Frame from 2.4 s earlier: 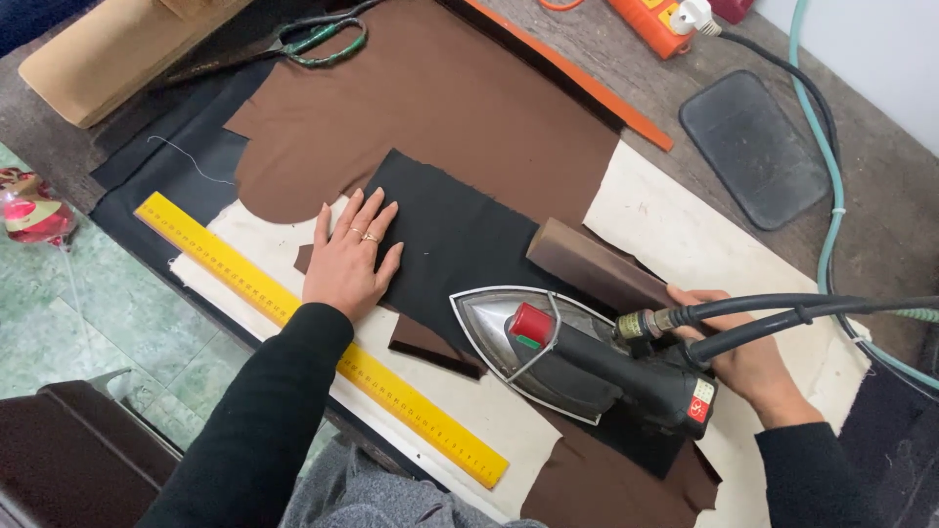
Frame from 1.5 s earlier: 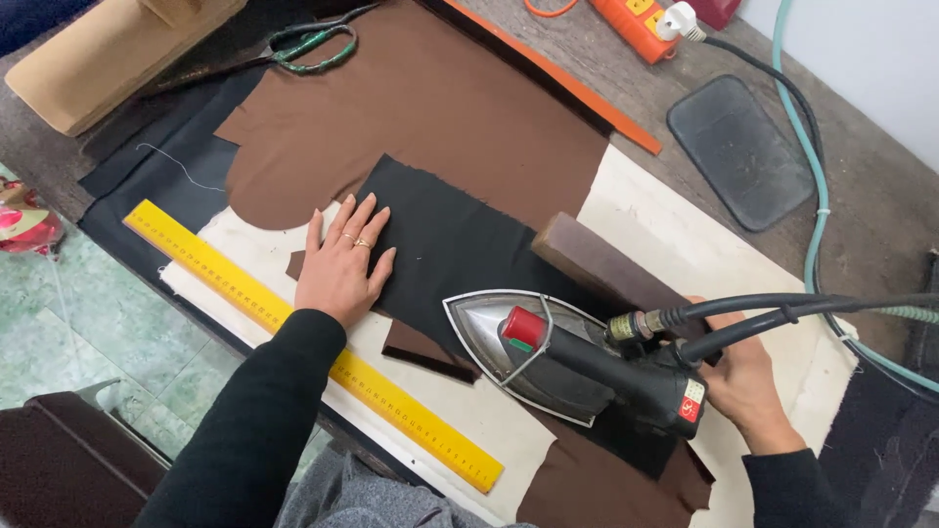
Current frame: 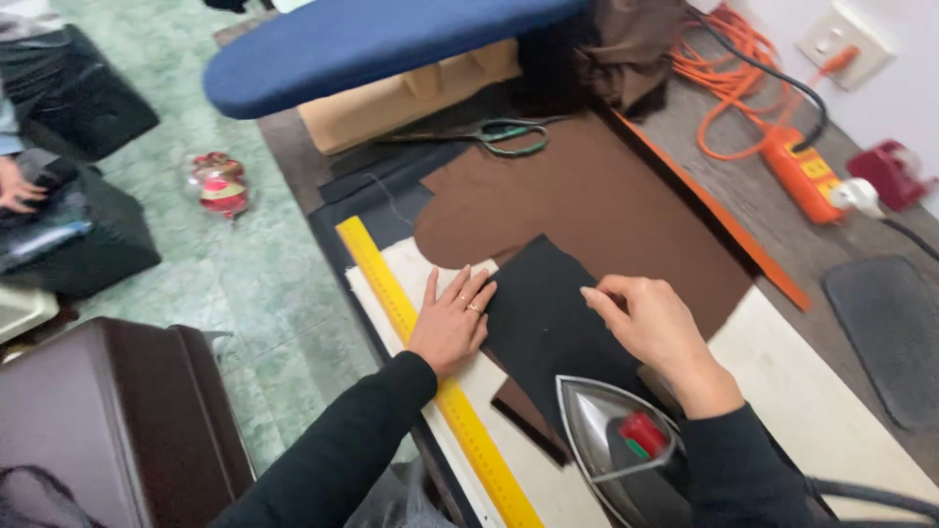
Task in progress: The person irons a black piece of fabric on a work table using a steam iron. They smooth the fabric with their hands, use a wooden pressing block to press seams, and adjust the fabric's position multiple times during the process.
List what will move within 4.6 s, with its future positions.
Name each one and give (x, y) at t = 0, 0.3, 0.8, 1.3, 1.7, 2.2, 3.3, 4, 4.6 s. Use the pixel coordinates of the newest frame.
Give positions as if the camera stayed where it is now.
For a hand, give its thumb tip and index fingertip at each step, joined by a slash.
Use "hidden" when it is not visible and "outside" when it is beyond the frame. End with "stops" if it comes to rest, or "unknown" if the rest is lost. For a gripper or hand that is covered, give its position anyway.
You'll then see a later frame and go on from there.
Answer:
left hand: (484, 319)/(494, 285) (481, 314)/(476, 281) (479, 315)/(474, 282) (483, 314)/(476, 283) (481, 314)/(476, 284) (478, 311)/(475, 278) (463, 315)/(478, 283) stops
right hand: (588, 293)/(596, 313) (570, 295)/(576, 316) (596, 271)/(594, 300) (594, 271)/(594, 299) (597, 271)/(596, 297) (605, 264)/(607, 288) (597, 280)/(596, 300) (593, 291)/(587, 309) (586, 301)/(574, 310)

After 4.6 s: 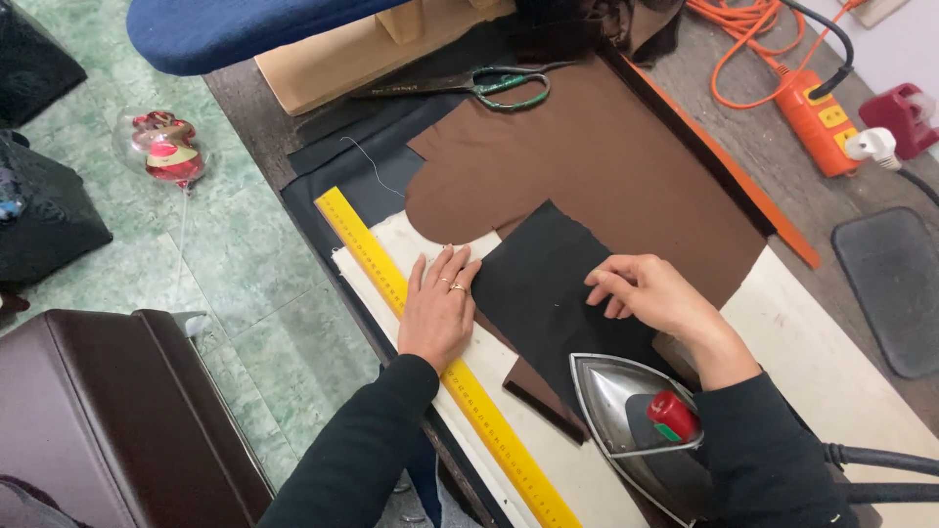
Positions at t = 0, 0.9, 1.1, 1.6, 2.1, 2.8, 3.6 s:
left hand: (471, 294)/(480, 265) (548, 311)/(543, 307) (550, 312)/(550, 302) (544, 309)/(549, 305) (556, 311)/(550, 305) (428, 213)/(440, 208) (467, 209)/(490, 190)
right hand: (600, 275)/(587, 285) (618, 249)/(606, 257) (627, 250)/(614, 255) stops

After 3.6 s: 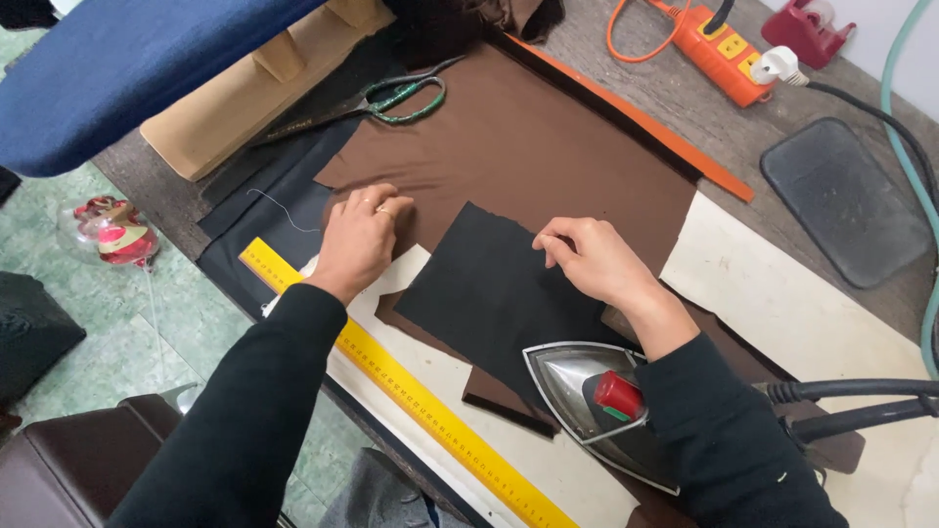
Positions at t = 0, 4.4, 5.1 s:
left hand: (390, 229)/(409, 205) outside/(342, 499) (479, 400)/(489, 395)
right hand: (548, 238)/(536, 249) (548, 247)/(538, 270) (549, 247)/(542, 268)

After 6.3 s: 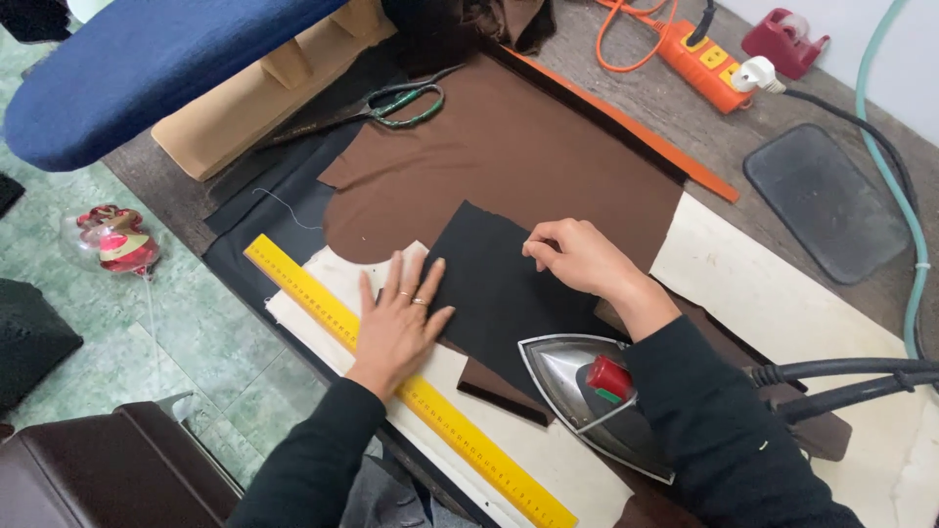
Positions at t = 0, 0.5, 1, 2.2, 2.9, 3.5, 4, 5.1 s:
left hand: (455, 309)/(446, 261) (418, 300)/(412, 265) (398, 297)/(400, 286) (388, 297)/(391, 289) (398, 297)/(396, 288) stops

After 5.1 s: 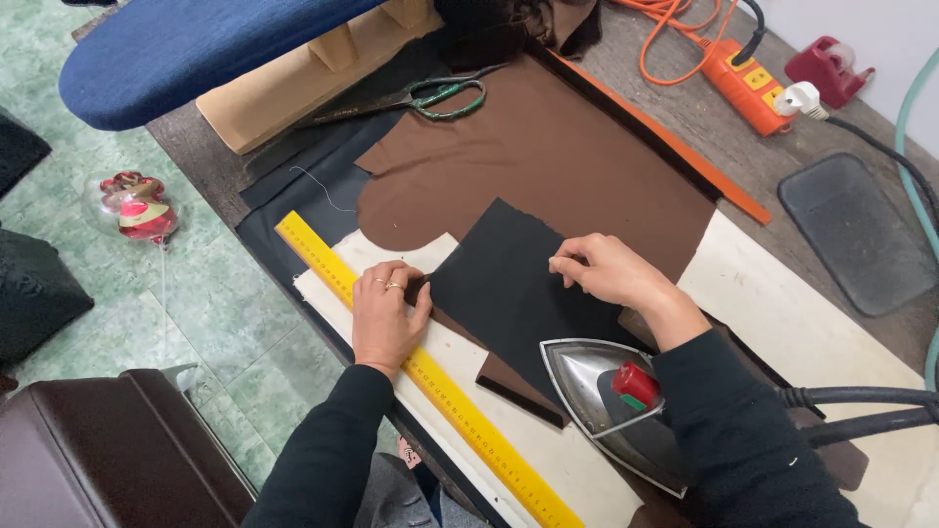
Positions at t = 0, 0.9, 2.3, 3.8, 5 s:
right hand: (560, 263)/(556, 275) (561, 261)/(554, 274) (579, 233)/(566, 244) (572, 239)/(561, 249) (691, 301)/(684, 301)

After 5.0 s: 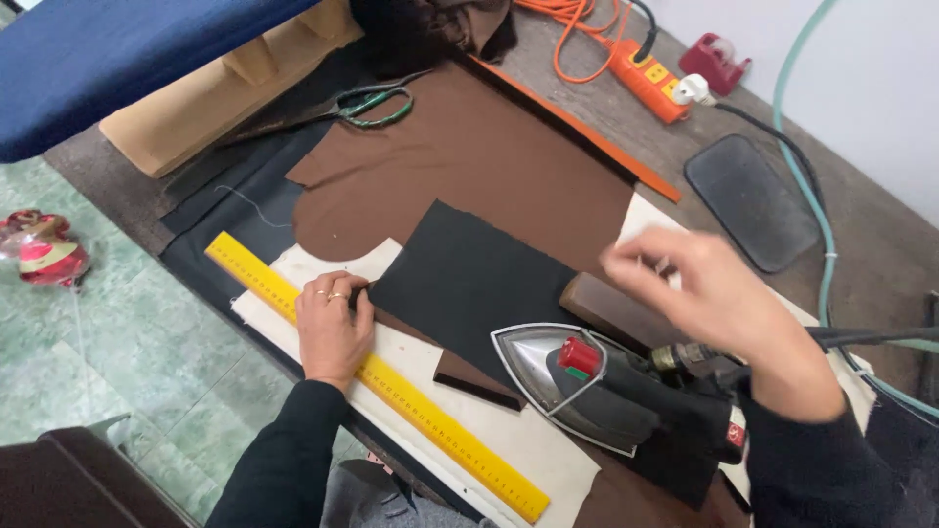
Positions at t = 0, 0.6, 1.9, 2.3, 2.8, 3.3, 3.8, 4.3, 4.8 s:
dark wooden pressing block: (631, 318) (631, 318) (767, 289) (776, 288) (748, 285) (738, 274) (725, 271) (513, 186) (398, 203)
left hand: (368, 290)/(365, 286) (365, 295)/(370, 287) (609, 298)/(638, 271) (628, 315)/(654, 283) (586, 317)/(616, 287) (600, 294)/(634, 266) (588, 310)/(621, 279) (418, 243)/(411, 199) (350, 260)/(324, 218)
right hand: (610, 269)/(605, 271) (587, 392)/(596, 349) (601, 394)/(618, 384) (603, 394)/(615, 384) (603, 394)/(615, 382) (600, 394)/(612, 382) (604, 396)/(619, 385) (591, 390)/(601, 381) (591, 392)/(586, 381)

